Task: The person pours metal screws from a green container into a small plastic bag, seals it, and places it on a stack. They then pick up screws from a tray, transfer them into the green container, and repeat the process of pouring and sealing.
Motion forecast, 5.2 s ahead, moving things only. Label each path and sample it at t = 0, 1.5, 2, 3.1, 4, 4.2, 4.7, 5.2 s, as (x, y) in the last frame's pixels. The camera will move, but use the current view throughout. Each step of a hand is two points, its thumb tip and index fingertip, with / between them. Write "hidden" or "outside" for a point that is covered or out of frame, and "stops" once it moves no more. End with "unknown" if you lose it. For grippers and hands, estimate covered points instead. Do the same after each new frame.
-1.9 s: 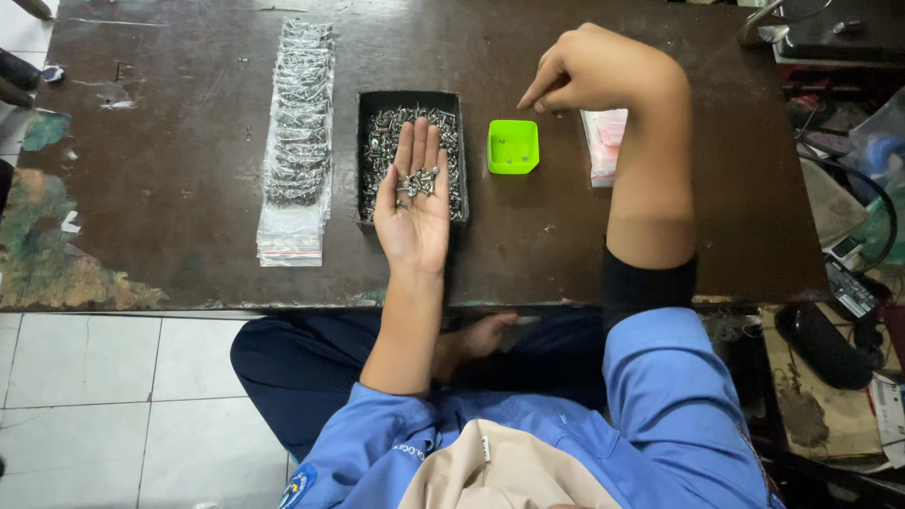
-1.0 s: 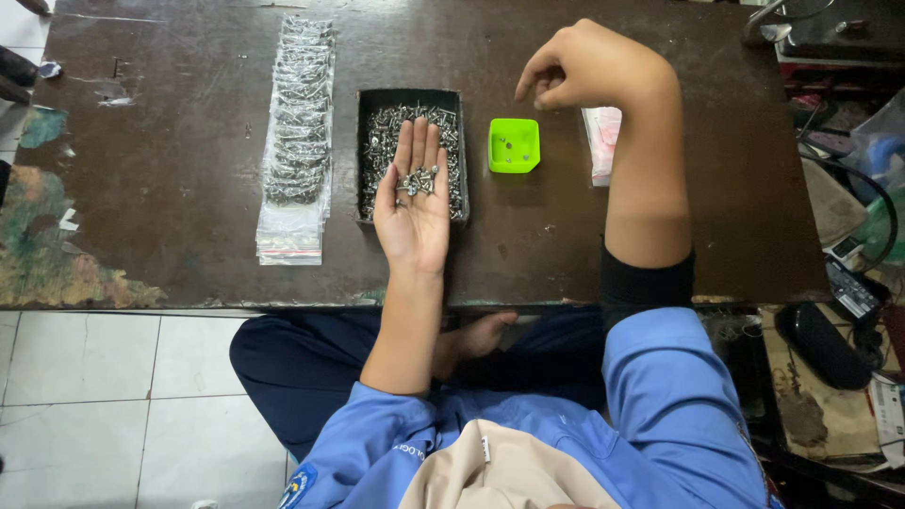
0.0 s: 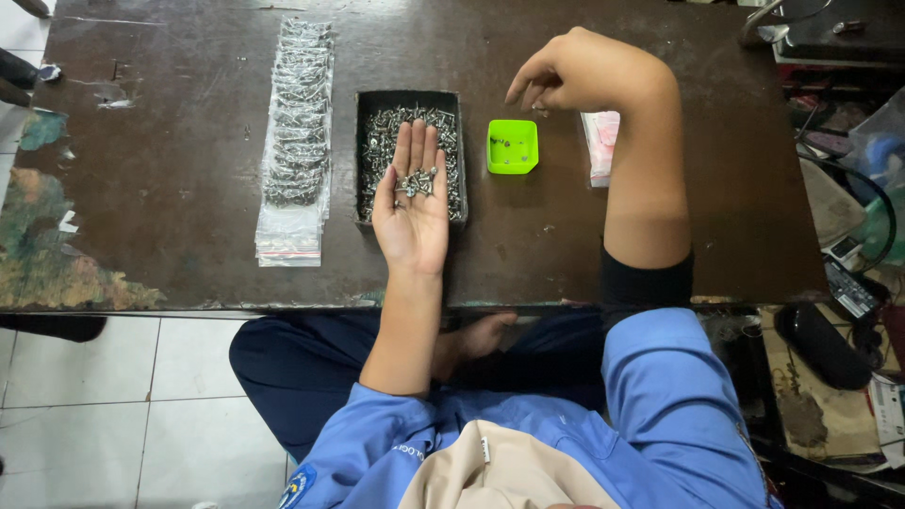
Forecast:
handful of small metal screws: (416, 184) hidden (399, 198) (409, 194) stops
left hand: (394, 167)/(406, 129) (362, 164)/(386, 135) (375, 148)/(399, 133) (389, 171)/(399, 147) (389, 169)/(403, 129) stops
right hand: (547, 102)/(512, 104) (397, 202)/(371, 178) (405, 166)/(394, 143) (400, 170)/(394, 167) (528, 113)/(505, 107) (521, 114)/(500, 110) (523, 107)/(503, 106) (535, 91)/(500, 98)

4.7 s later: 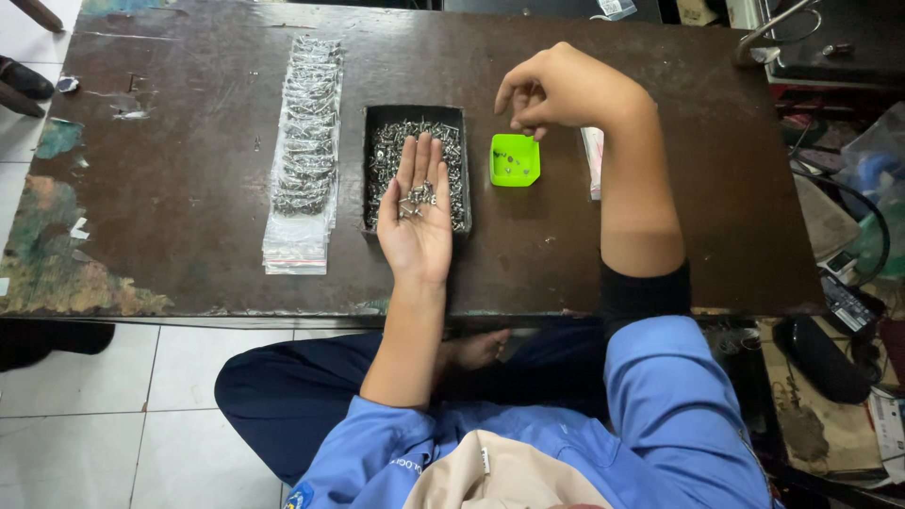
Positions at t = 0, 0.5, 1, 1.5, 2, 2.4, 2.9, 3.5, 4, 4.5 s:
left hand: (396, 178)/(412, 141) (398, 180)/(411, 142) (398, 181)/(411, 143) (397, 181)/(411, 143) (396, 182)/(406, 143) (395, 183)/(404, 142) (363, 179)/(377, 152) (371, 168)/(389, 150) (384, 168)/(395, 154) (394, 180)/(404, 144)
right hand: (526, 122)/(507, 120) (537, 107)/(504, 113) (544, 109)/(513, 108) (536, 124)/(512, 108) (543, 110)/(518, 112) (526, 112)/(511, 107) (389, 206)/(364, 182) (402, 178)/(387, 156) (414, 189)/(400, 186) (537, 107)/(523, 104)

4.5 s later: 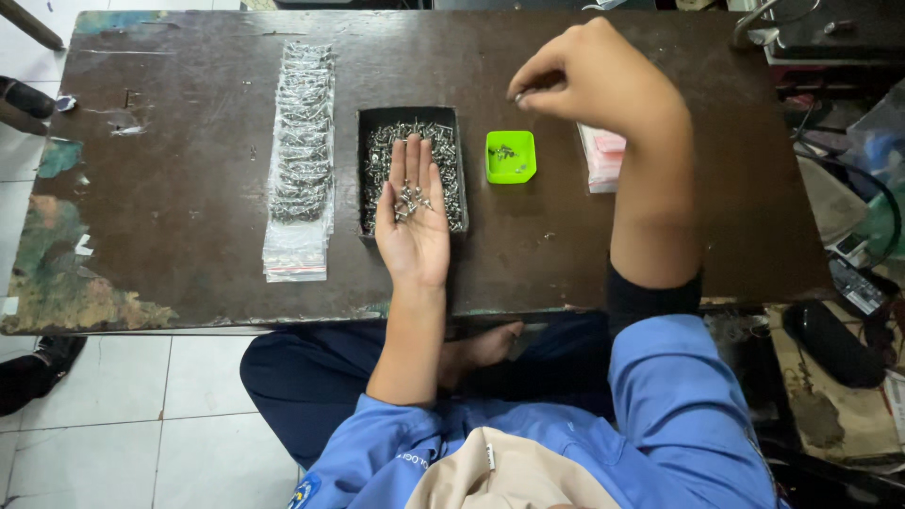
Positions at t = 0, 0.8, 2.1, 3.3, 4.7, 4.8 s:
right hand: (529, 100)/(515, 98) (544, 100)/(526, 100) (540, 107)/(510, 100) (541, 102)/(506, 102) (418, 197)/(410, 200) (421, 195)/(414, 197)

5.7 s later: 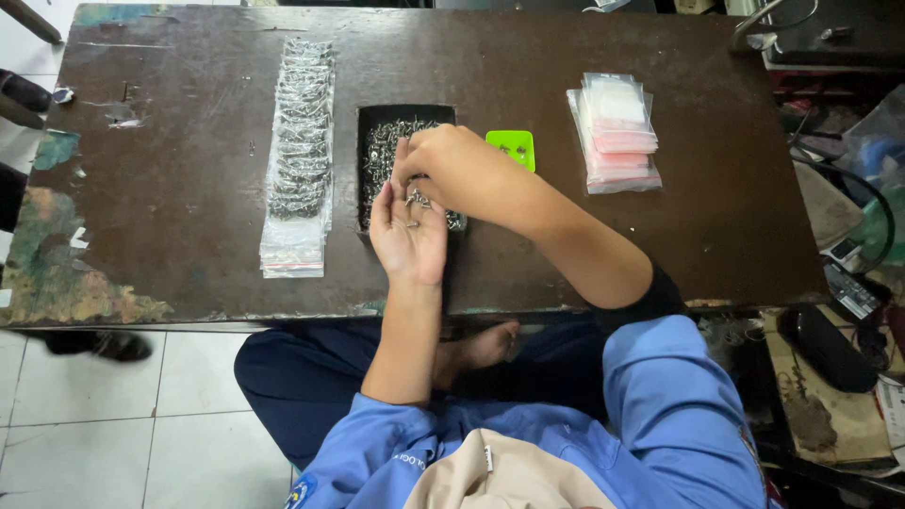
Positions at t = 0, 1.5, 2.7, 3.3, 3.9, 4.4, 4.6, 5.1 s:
left hand: (380, 175)/(392, 167) (396, 186)/(405, 146) (396, 185)/(405, 147) (396, 185)/(405, 147) (396, 185)/(405, 148) (396, 186)/(405, 148) (396, 185)/(405, 148) (368, 191)/(377, 155)
right hand: (418, 184)/(410, 194) (459, 142)/(441, 144) (545, 112)/(522, 119) (547, 120)/(524, 133) (545, 120)/(526, 132) (543, 115)/(521, 126) (537, 116)/(518, 126) (432, 192)/(372, 147)

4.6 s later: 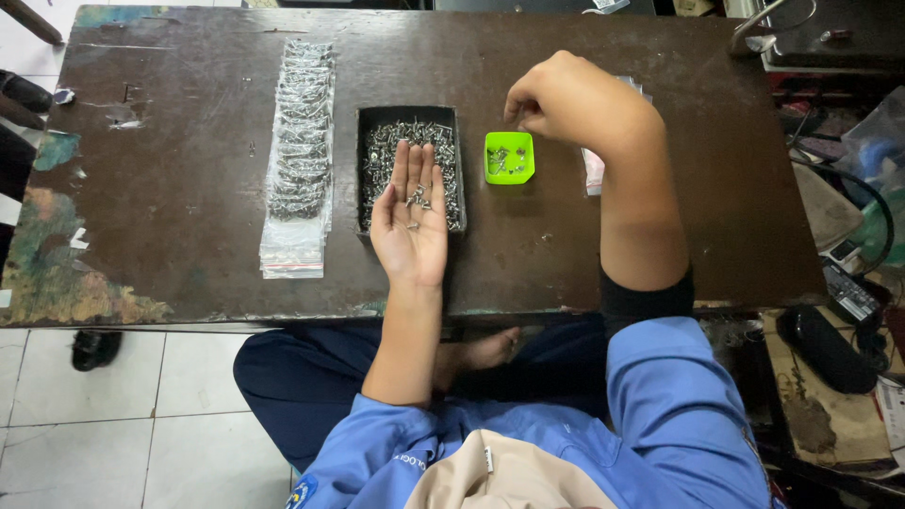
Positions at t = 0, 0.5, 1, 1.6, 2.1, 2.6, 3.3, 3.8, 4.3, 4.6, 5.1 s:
handful of small metal screws: (417, 201) (402, 214) hidden hidden (403, 224) stops
left hand: (394, 186)/(403, 149) (366, 192)/(376, 156) (353, 184)/(362, 152) (349, 179)/(368, 152) (364, 193)/(378, 152) (357, 195)/(379, 153) (358, 195)/(380, 153) (360, 194)/(380, 153) (366, 192)/(380, 152) stops
right hand: (535, 117)/(516, 127) (430, 192)/(370, 148) (412, 190)/(386, 151) (406, 198)/(395, 187) (437, 145)/(419, 146) (544, 81)/(528, 82) (547, 89)/(536, 94) (544, 96)/(533, 96) (538, 96)/(526, 96) (513, 124)/(505, 117) (514, 140)/(508, 130)

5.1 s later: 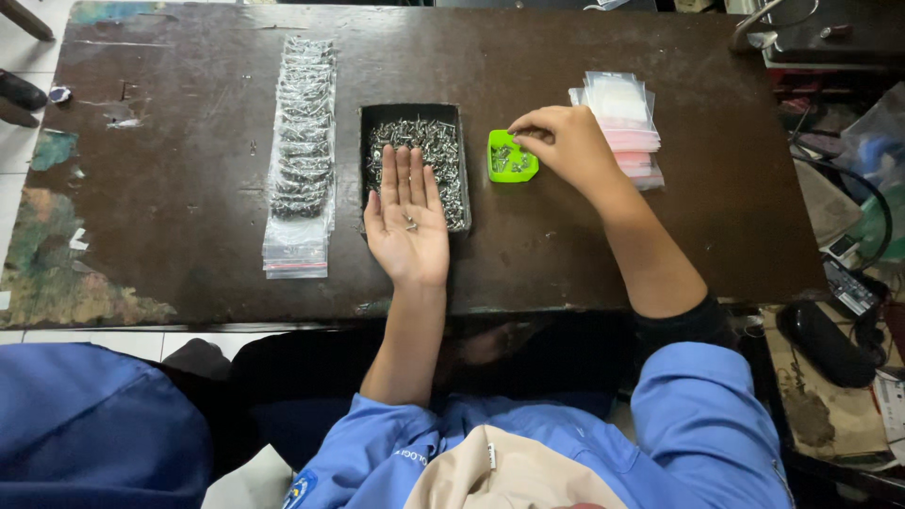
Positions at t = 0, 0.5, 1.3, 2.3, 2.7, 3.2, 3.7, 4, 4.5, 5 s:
small bunch of metal screws: hidden hidden hidden hidden hidden (418, 171) (399, 172) (407, 184) (409, 189) (411, 193)
left hand: (372, 193)/(387, 152) (373, 191)/(388, 151) (380, 189)/(399, 145) (313, 209)/(343, 185) (357, 210)/(380, 200) (333, 212)/(359, 202) (376, 167)/(400, 144) (385, 171)/(400, 151) (388, 172)/(405, 141) (401, 175)/(399, 140)
right hand: (518, 139)/(512, 129) (519, 127)/(519, 124) (422, 229)/(419, 219) (510, 148)/(502, 126) (447, 224)/(423, 200) (428, 171)/(419, 169) (418, 164)/(396, 163) (409, 159)/(396, 166) (494, 130)/(485, 122) (504, 143)/(492, 138)

